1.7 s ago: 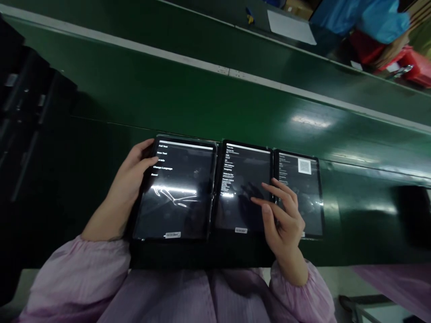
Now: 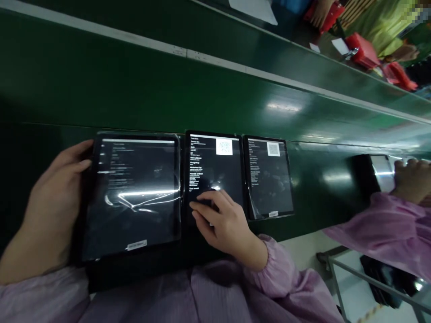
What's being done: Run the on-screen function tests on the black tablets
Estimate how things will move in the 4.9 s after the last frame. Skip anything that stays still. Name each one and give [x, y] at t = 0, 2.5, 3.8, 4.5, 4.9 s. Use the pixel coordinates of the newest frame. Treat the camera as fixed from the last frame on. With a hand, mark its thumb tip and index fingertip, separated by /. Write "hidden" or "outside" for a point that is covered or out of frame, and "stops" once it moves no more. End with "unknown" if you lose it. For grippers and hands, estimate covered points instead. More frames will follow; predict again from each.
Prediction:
right hand: [193, 210]/[190, 205] [254, 158]/[244, 150] [237, 163]/[225, 152] [241, 165]/[229, 154] [240, 167]/[228, 156]

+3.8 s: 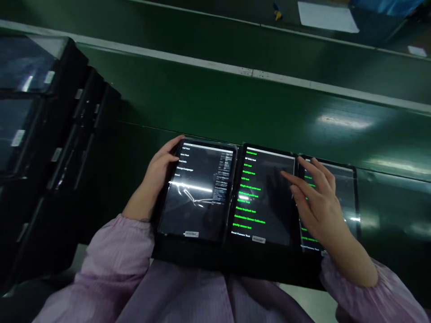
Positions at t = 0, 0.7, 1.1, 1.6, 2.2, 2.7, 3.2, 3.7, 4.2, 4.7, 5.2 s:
right hand: [293, 186]/[280, 173] [298, 190]/[285, 176] [297, 193]/[285, 178] [201, 244]/[192, 234] [202, 221]/[194, 213] [197, 212]/[190, 199] [230, 210]/[219, 196] [216, 218]/[207, 204] [216, 217]/[209, 202] [210, 221]/[205, 197] [216, 218]/[214, 196]

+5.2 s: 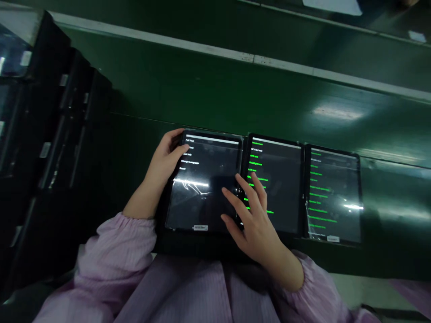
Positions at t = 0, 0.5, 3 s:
black tablet: [204, 182] [204, 184] outside
black tablet: [273, 185] [273, 185] outside
black tablet: [333, 195] [333, 195] outside
black foam tray: [229, 249] [229, 249] [391, 277]
left hand: [187, 144]/[184, 131] [184, 144]/[183, 131] [315, 217]/[300, 197]
right hand: [226, 210]/[222, 189] [274, 180]/[269, 167] outside

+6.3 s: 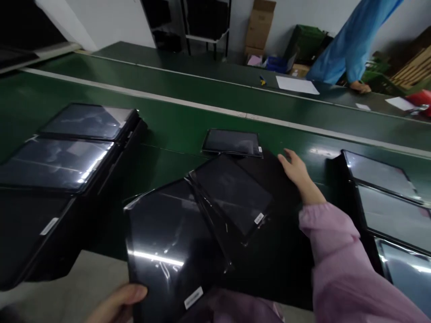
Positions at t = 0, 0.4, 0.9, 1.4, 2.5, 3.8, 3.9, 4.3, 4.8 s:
black tablet: [174, 251] [169, 225] [173, 211] [179, 208] [186, 203] [152, 219] [150, 220] [172, 208] [195, 195]
black tablet: [230, 196] [227, 192] [232, 204] [228, 203] [235, 215] [252, 194] stops
black tablet: [232, 143] [240, 143] [301, 193] [284, 217] [287, 221] [290, 222] [289, 221] [294, 214] [303, 203]
black foam tray: [273, 184] [268, 198] [234, 281] stops
left hand: [154, 277]/[162, 257] [150, 229]/[139, 231] [169, 205]/[167, 186] [200, 175]/[198, 167] [251, 173]/[246, 173] unknown
right hand: [275, 151]/[279, 150] [259, 134]/[261, 137] [306, 212]/[314, 224] unknown

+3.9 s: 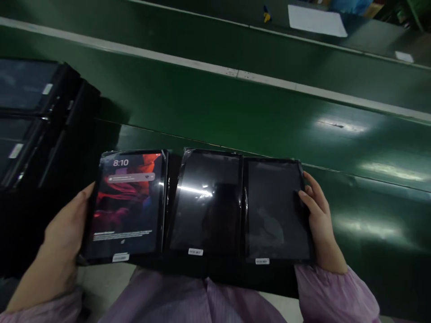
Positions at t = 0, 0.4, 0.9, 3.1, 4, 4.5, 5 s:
black tablet: [126, 206] [149, 194] [172, 180] [165, 179] stops
black tablet: [277, 211] [285, 202] [297, 195] stops
left hand: [95, 187]/[112, 172] [118, 177]/[125, 160] [140, 171]/[146, 150] [159, 198]/[134, 166] [155, 199]/[132, 170] [157, 206]/[136, 172] [157, 213]/[140, 171]
right hand: [296, 188]/[297, 172] [303, 182]/[307, 169] [290, 185]/[297, 168] [291, 234]/[277, 223] [246, 233]/[234, 225] [246, 221]/[237, 211] [241, 232]/[230, 227]

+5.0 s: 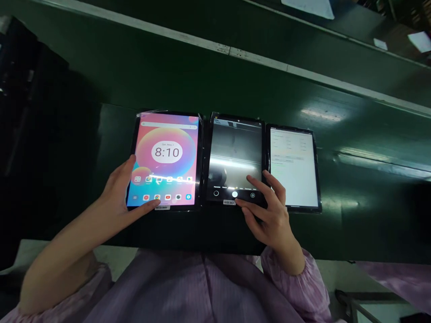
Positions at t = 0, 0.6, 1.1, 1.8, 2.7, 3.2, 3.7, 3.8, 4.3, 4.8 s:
left hand: [159, 194]/[133, 154] [158, 191]/[123, 156] [157, 190]/[121, 157] [157, 190]/[122, 155] [165, 183]/[131, 148] [166, 179]/[118, 143] [155, 166]/[112, 141] [166, 170]/[114, 140] [162, 165]/[110, 138] [156, 161]/[109, 136]
right hand: [245, 203]/[234, 201] [244, 209]/[236, 206] [245, 194]/[238, 188] [242, 197]/[234, 195] [247, 190]/[236, 185] [230, 183]/[222, 176] [235, 181]/[229, 173] [247, 178]/[240, 175] [239, 180]/[235, 170] [248, 178]/[246, 166]

